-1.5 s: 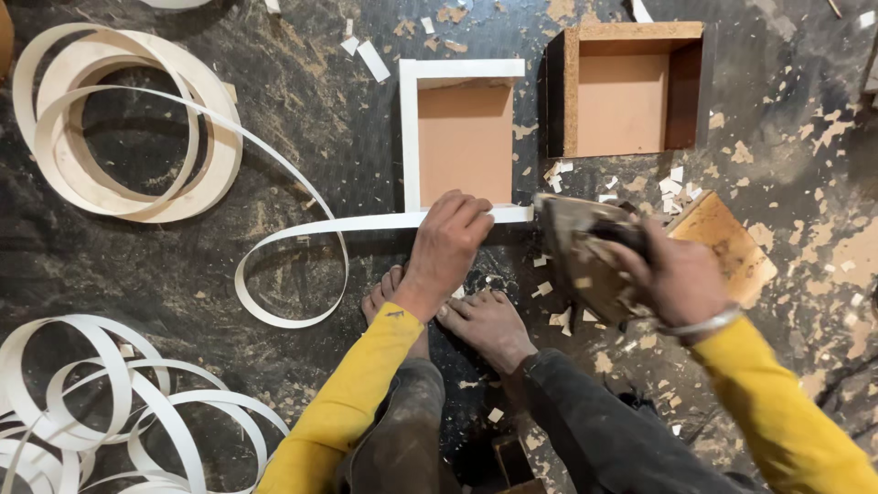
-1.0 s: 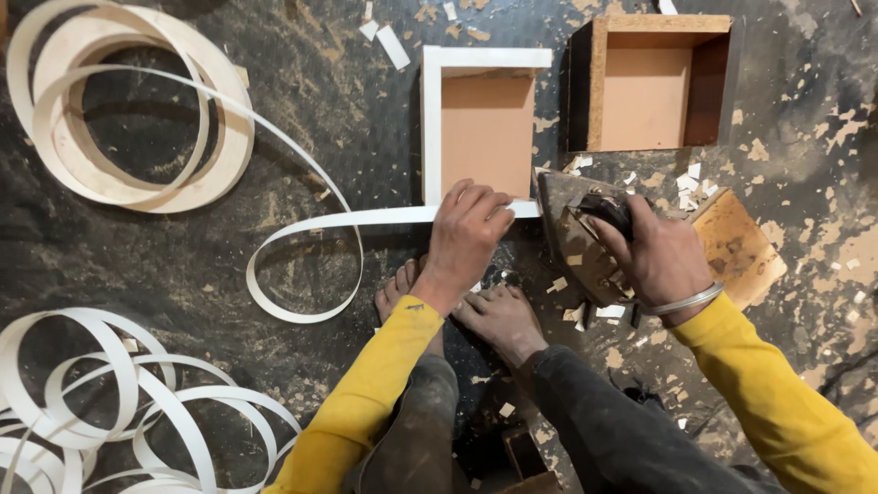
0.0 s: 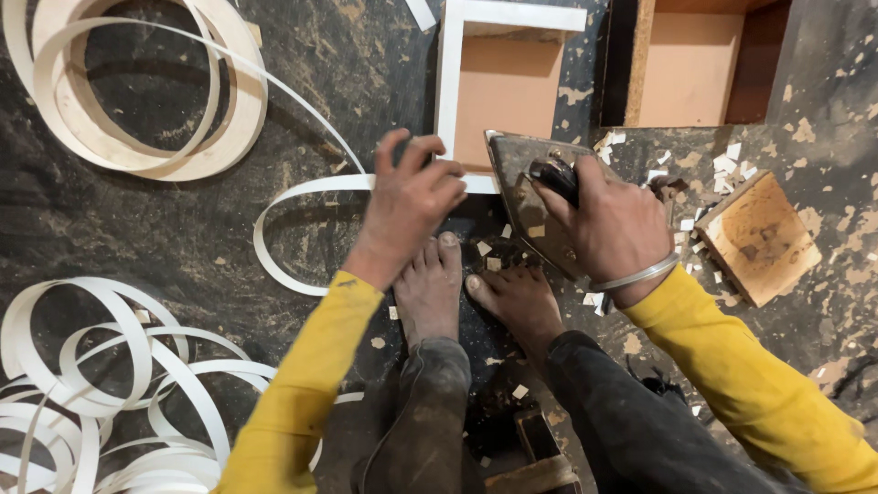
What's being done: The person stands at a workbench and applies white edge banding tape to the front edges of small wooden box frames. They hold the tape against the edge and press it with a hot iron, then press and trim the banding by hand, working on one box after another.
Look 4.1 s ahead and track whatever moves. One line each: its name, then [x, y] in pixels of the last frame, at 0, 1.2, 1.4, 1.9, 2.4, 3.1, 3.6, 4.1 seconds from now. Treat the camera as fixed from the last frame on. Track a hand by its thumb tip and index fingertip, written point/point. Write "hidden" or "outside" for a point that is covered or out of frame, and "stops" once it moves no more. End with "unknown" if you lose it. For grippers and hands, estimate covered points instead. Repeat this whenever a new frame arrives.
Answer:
old metal clothes iron: [546, 195] [462, 163] [495, 165] [562, 182] [500, 178] [549, 183] [480, 179] [605, 197]
white edge banding tape: [343, 182] [302, 171] [305, 175] [339, 186] [313, 194] [299, 204] [294, 205] [346, 202]
left hand: [464, 195]/[462, 187] [402, 181]/[397, 166] [417, 182]/[407, 171] [450, 184]/[445, 172] [426, 192]/[398, 176] [413, 200]/[402, 191] [402, 199]/[390, 186] [492, 209]/[492, 183]
right hand: [540, 191]/[584, 186] [426, 169]/[468, 149] [465, 175]/[507, 153] [551, 192]/[585, 173] [463, 192]/[504, 179] [533, 192]/[563, 166] [445, 201]/[475, 164] [618, 203]/[633, 173]

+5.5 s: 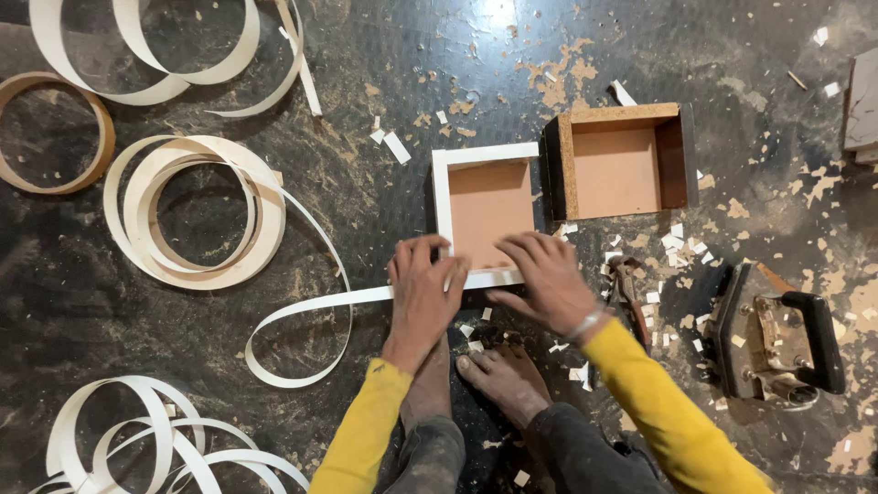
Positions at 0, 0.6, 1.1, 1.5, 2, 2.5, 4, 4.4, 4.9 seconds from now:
white edge banding tape: [346, 298] [356, 277] [356, 277] [356, 277] [356, 277] [356, 277] [356, 277] [356, 277] [344, 285]
left hand: [466, 268]/[459, 263] [452, 202]/[428, 199] [445, 203]/[428, 194] [447, 205]/[431, 199] [415, 200]/[428, 188] [455, 208]/[434, 190] [435, 211]/[423, 197] [417, 211]/[424, 198] [439, 277]/[424, 276]
right hand: [498, 288]/[505, 246] [518, 218]/[531, 205] [582, 199]/[556, 197] [484, 225]/[495, 204] [583, 205]/[560, 197] [529, 217]/[517, 214] [512, 231]/[518, 207] [580, 219]/[562, 210] [540, 269]/[547, 274]

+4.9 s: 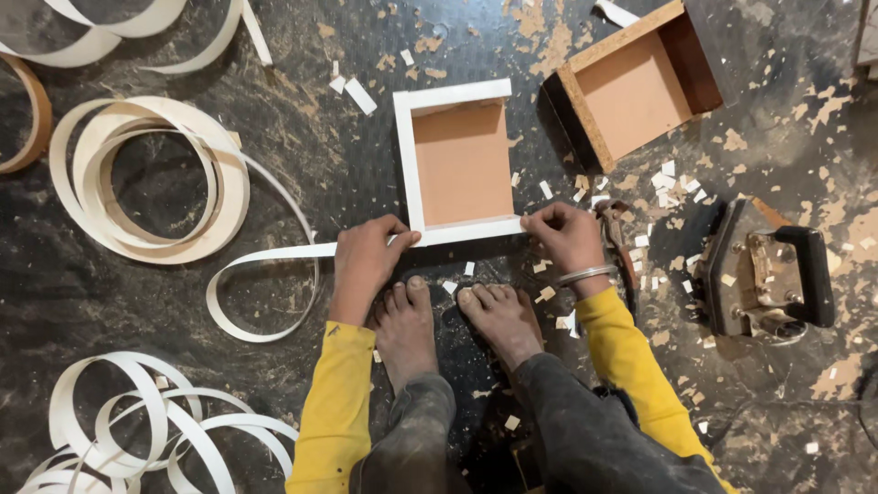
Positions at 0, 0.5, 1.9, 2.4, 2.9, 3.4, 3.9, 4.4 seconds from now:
wooden box with white-banded edges: [460, 162] [460, 162] [468, 205] hidden hidden hidden hidden hidden
wooden box with dark side panel: [637, 89] [637, 89] [637, 89] [644, 86] [451, 144] [433, 196] [441, 168] [419, 213]
white edge banding tape: [316, 250] [308, 257] [315, 317] [319, 334] [317, 304] [317, 302] [367, 232] [368, 263]
left hand: [418, 234]/[404, 234] [416, 239]/[410, 236] [396, 260]/[393, 259] [379, 257]/[384, 251] [393, 244]/[393, 212] [413, 252]/[412, 230] [490, 210]/[494, 187] [456, 221]/[446, 200]
right hand: [525, 219]/[533, 223] [558, 229]/[582, 236] [466, 267]/[457, 254] [498, 116]/[550, 40] [502, 194]/[495, 190] [493, 250]/[474, 215] [519, 217]/[521, 183] [472, 309]/[466, 277]

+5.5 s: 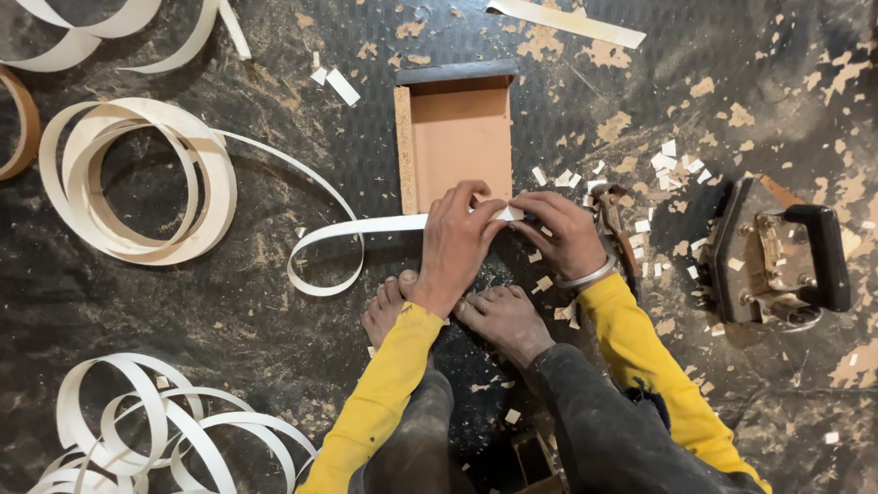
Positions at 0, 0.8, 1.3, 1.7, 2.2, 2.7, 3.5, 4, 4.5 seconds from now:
old metal clothes iron: [778, 254] [778, 254] [778, 254] [778, 254] [778, 254] [778, 254] [727, 260] [571, 247] [567, 239]
white edge banding tape: [368, 225] [355, 227] [362, 225] [363, 227] [365, 226] [369, 226] [363, 228] [362, 227] [344, 232]
left hand: [501, 224]/[500, 207] [454, 228]/[452, 210] [462, 227]/[460, 208] [456, 233]/[461, 214] [476, 232]/[475, 216] [474, 230]/[474, 212] [468, 232]/[474, 213] [475, 228]/[475, 214] [441, 239]/[436, 217]
right hand: [516, 225]/[518, 200] [515, 225]/[518, 204] [514, 224]/[517, 205] [511, 233]/[512, 211] [507, 231]/[506, 216] [508, 231]/[514, 212] [479, 321]/[460, 306] [567, 253]/[588, 233] [542, 238]/[572, 220]

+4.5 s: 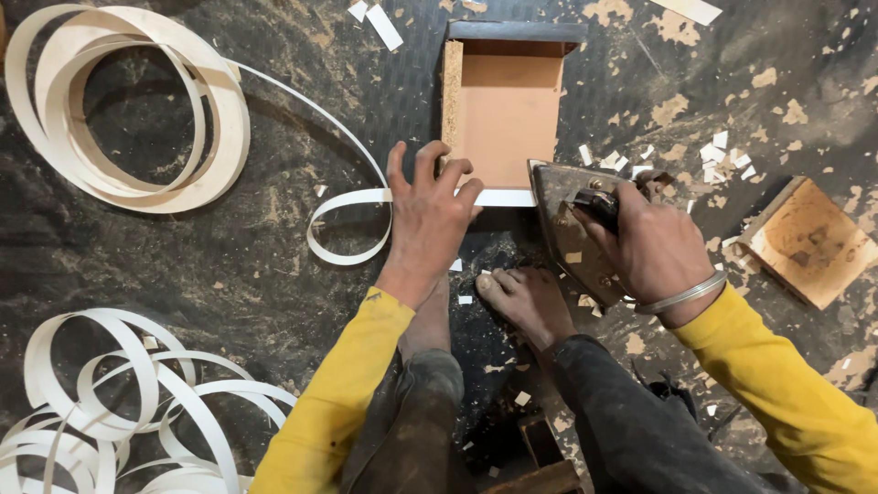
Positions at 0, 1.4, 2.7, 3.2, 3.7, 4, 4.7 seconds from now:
old metal clothes iron: [590, 224] [499, 200] [567, 204] [500, 193] [469, 181] stops
white edge banding tape: [370, 195] [401, 199] [394, 201] [365, 166] [380, 189] [376, 197] [380, 199]
left hand: [474, 213]/[473, 188] [418, 206]/[405, 188] [414, 206]/[404, 196] [433, 200]/[412, 195] [408, 200]/[394, 196] [392, 204]/[390, 193] [383, 205]/[383, 194]
right hand: [586, 221]/[619, 206] [484, 199]/[524, 179] [548, 199]/[586, 176] [474, 201]/[514, 183] [437, 182]/[475, 168] [441, 185]/[480, 174] [432, 201]/[466, 187]

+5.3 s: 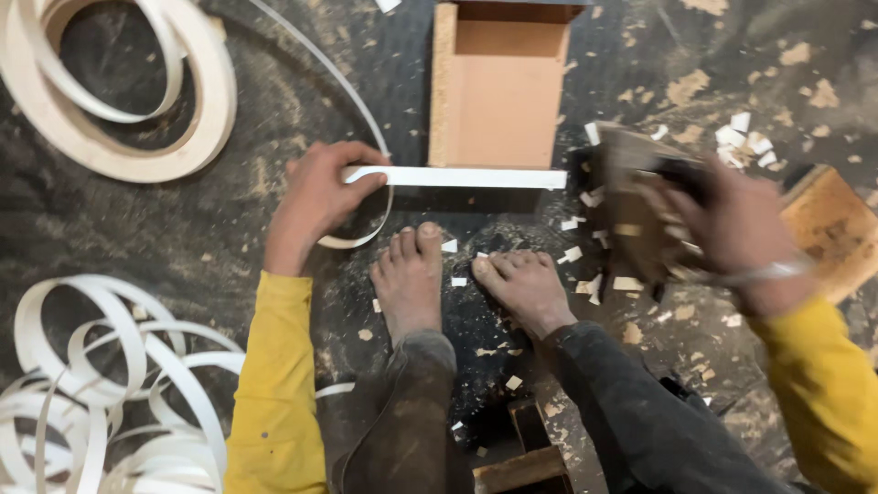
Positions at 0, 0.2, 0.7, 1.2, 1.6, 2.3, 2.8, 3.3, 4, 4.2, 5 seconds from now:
old metal clothes iron: [656, 206] [771, 234] [813, 249] stops
white edge banding tape: [384, 174] [377, 174] [348, 171] [351, 171] [354, 167] [366, 166] [371, 167] [355, 169] [368, 166] [378, 176] [354, 188]
left hand: [384, 178]/[382, 165] [389, 180]/[386, 157] [462, 192]/[461, 166] [458, 187]/[448, 172] [449, 183]/[444, 167] [450, 185]/[452, 160] [454, 189]/[460, 170] [460, 186]/[465, 163] [471, 189]/[476, 166] [479, 192]/[484, 168] [459, 191]/[445, 149]
right hand: [489, 281]/[478, 260] [506, 284]/[483, 263] [516, 220]/[508, 185] [526, 186]/[526, 162] [524, 190]/[527, 164] [532, 189]/[540, 167] [520, 203]/[538, 163] [502, 128]/[519, 84] [676, 117]/[666, 86] [563, 114]/[571, 82] [508, 193]/[508, 173]

